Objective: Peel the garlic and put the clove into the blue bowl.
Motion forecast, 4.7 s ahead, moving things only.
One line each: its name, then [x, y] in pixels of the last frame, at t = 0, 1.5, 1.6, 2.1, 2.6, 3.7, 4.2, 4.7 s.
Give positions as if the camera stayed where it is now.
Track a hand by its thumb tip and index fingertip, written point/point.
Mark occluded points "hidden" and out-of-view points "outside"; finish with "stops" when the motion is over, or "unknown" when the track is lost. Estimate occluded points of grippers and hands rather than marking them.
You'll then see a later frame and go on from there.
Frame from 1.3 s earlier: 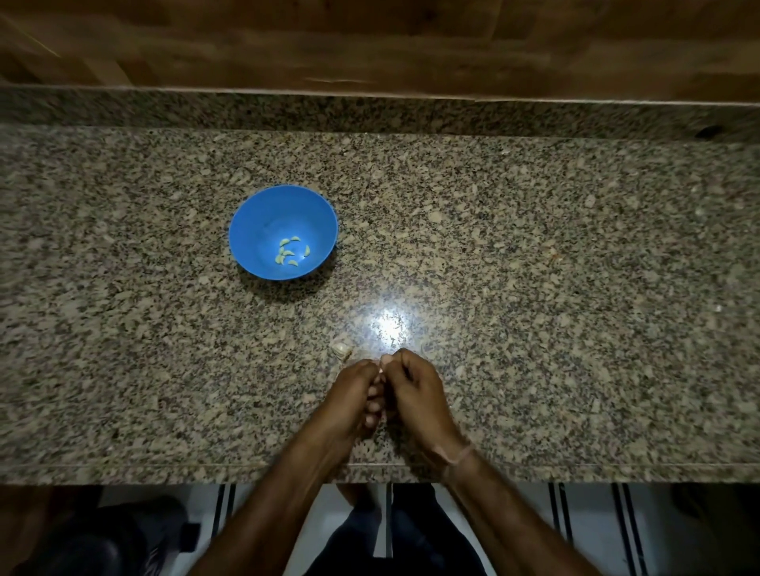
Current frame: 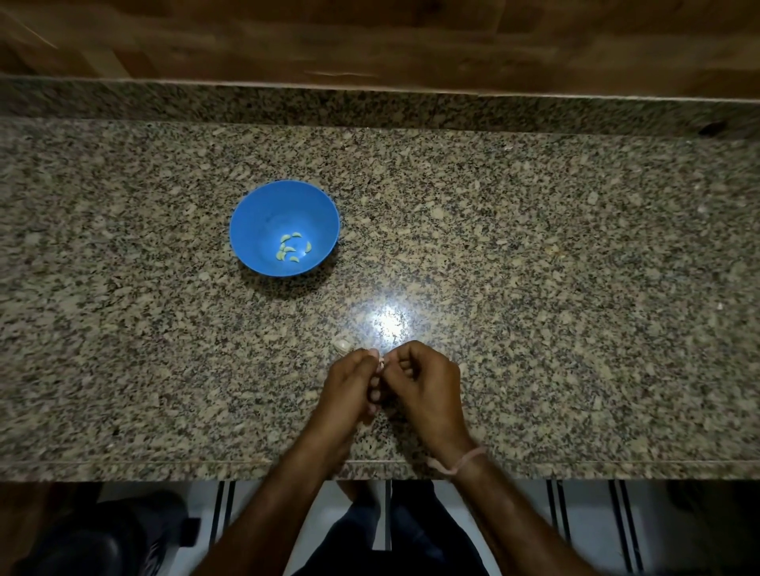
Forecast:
left hand: [373, 352]/[377, 378] [373, 353]/[371, 379] [373, 353]/[378, 381] [376, 356]/[383, 381] [384, 348]/[390, 380] [391, 359]/[397, 373] [389, 364]/[396, 366] [387, 366]/[395, 368]
right hand: [386, 362]/[385, 368] [384, 357]/[386, 372] [388, 361]/[387, 370] [389, 362]/[388, 375] [391, 360]/[386, 371] [400, 363]/[395, 358] stops

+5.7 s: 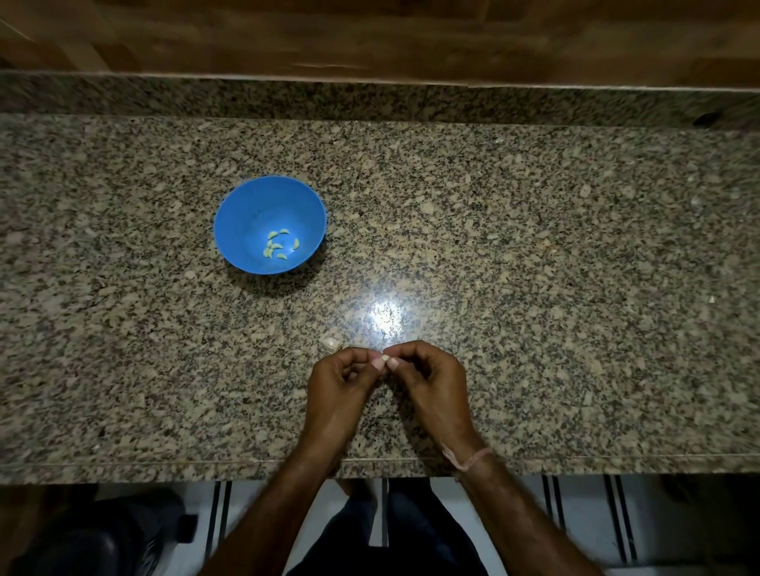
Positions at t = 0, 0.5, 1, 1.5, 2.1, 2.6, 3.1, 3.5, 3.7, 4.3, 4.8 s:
left hand: [379, 361]/[384, 358] [384, 365]/[387, 361] [378, 354]/[391, 363] [384, 360]/[390, 356] [376, 357]/[391, 358] [379, 354]/[395, 361] [378, 364]/[385, 366] [377, 361]/[384, 363] [377, 360]/[384, 360] [379, 348]/[389, 357] [377, 352]/[381, 376]

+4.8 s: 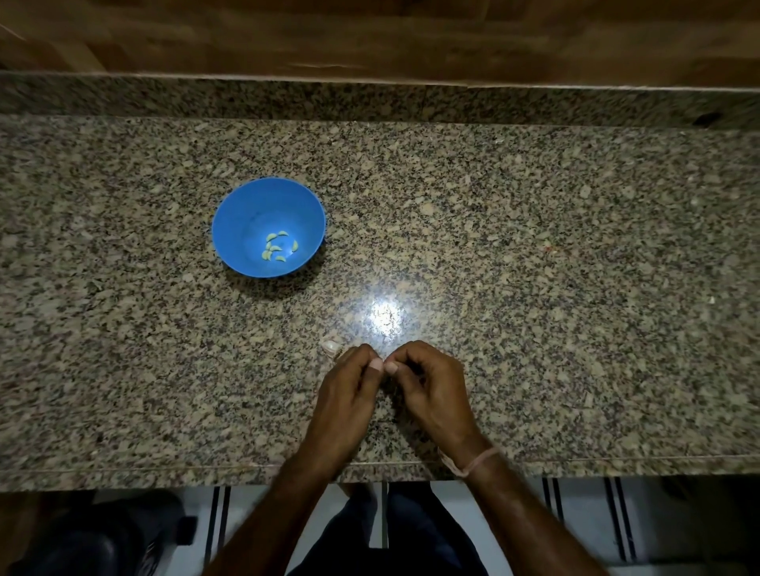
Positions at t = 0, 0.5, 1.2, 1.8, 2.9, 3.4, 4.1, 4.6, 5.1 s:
left hand: [377, 356]/[382, 380] [368, 353]/[371, 373] [368, 356]/[376, 375] [371, 354]/[381, 367] [383, 365]/[391, 367] [380, 363]/[392, 369] [379, 364]/[390, 367] [386, 362]/[388, 368] [373, 361]/[381, 363]
right hand: [390, 361]/[387, 370] [379, 361]/[382, 386] [388, 371]/[385, 363] [386, 367]/[382, 359] [390, 365]/[386, 356] [393, 363]/[386, 355] [392, 365]/[382, 357] [389, 364]/[382, 358] [402, 354]/[395, 351]

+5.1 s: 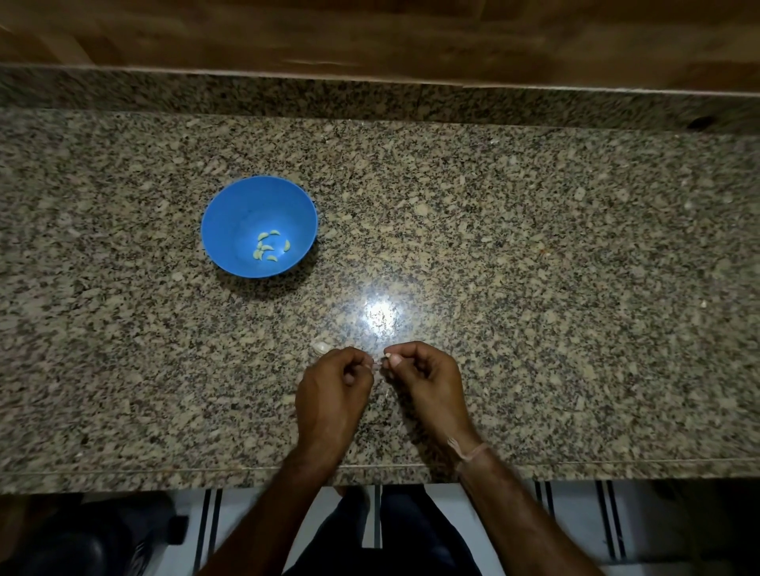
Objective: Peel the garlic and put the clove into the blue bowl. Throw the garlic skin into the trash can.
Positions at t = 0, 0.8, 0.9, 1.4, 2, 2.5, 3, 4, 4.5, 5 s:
papery garlic skin: hidden hidden hidden [381, 362] [373, 361] hidden hidden hidden [318, 419] outside
left hand: [364, 363]/[372, 366] [359, 367]/[368, 363] [355, 364]/[363, 362] [355, 367]/[366, 361] [295, 384]/[286, 363] [378, 368]/[382, 359] [328, 381]/[337, 381] [325, 399]/[329, 405] [289, 438]/[289, 441] outside
right hand: [394, 356]/[387, 353] [379, 368]/[370, 369] [378, 373]/[370, 361] [386, 363]/[381, 369] [401, 379]/[397, 354] [420, 385]/[419, 351] [397, 364]/[377, 351] [358, 378]/[358, 386] [320, 419]/[323, 429] outside

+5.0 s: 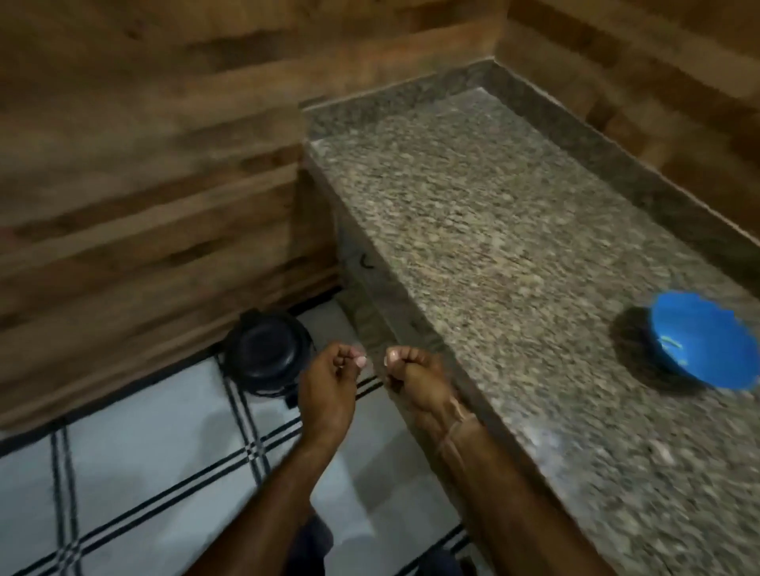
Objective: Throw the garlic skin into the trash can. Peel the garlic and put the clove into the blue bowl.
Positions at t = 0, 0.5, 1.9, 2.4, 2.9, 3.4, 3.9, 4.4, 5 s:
partial garlic bulb: [663, 453] [663, 453] [663, 453] [663, 453] [663, 453] [663, 453] [663, 453] [663, 453] [710, 465]
papery garlic skin: [388, 361] [226, 319] hidden hidden hidden hidden hidden hidden hidden
left hand: [359, 360]/[361, 362] [179, 327]/[179, 326] unknown
right hand: [386, 364]/[381, 365] [225, 326]/[215, 322] [254, 330]/[251, 336] unknown

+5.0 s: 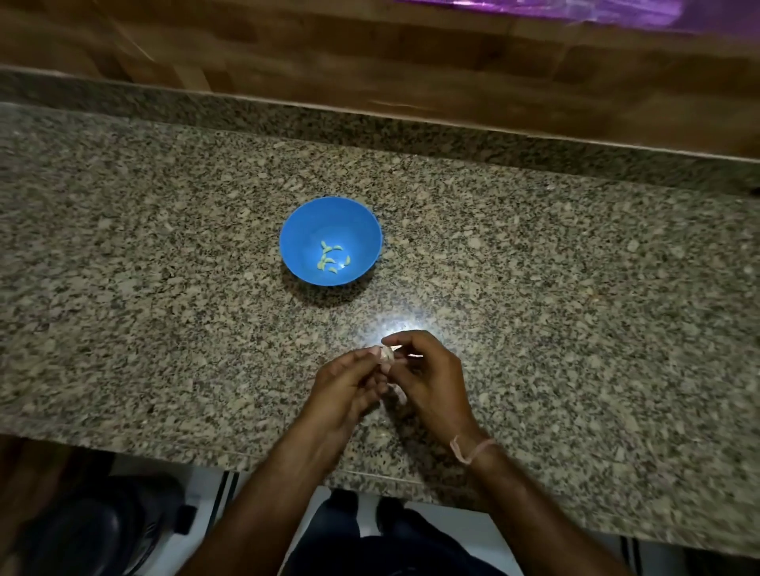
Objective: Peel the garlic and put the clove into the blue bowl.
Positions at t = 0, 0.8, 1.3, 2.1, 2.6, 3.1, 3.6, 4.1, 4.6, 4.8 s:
partial garlic bulb: [386, 355] [406, 370] [404, 371] [384, 371] [375, 367] [375, 367] [375, 367] [375, 367] hidden hidden
small garlic clove: hidden hidden hidden [414, 369] [413, 394] [412, 396] [410, 399] [411, 399] [405, 387] [404, 390]
left hand: [380, 354]/[387, 353] [397, 367]/[411, 351] [400, 371]/[409, 366] [394, 368]/[390, 372] [393, 405]/[357, 372] [391, 406]/[357, 356] [390, 405]/[358, 355] [393, 406]/[360, 356] [398, 394]/[400, 387] [398, 392]/[400, 390]
right hand: [389, 363]/[387, 343] [414, 378]/[411, 363] [410, 378]/[407, 364] [418, 373]/[417, 371] [417, 398]/[415, 398] [415, 399]/[414, 401] [412, 400]/[411, 401] [418, 399]/[415, 403] [409, 388]/[405, 390] [408, 384]/[404, 395]

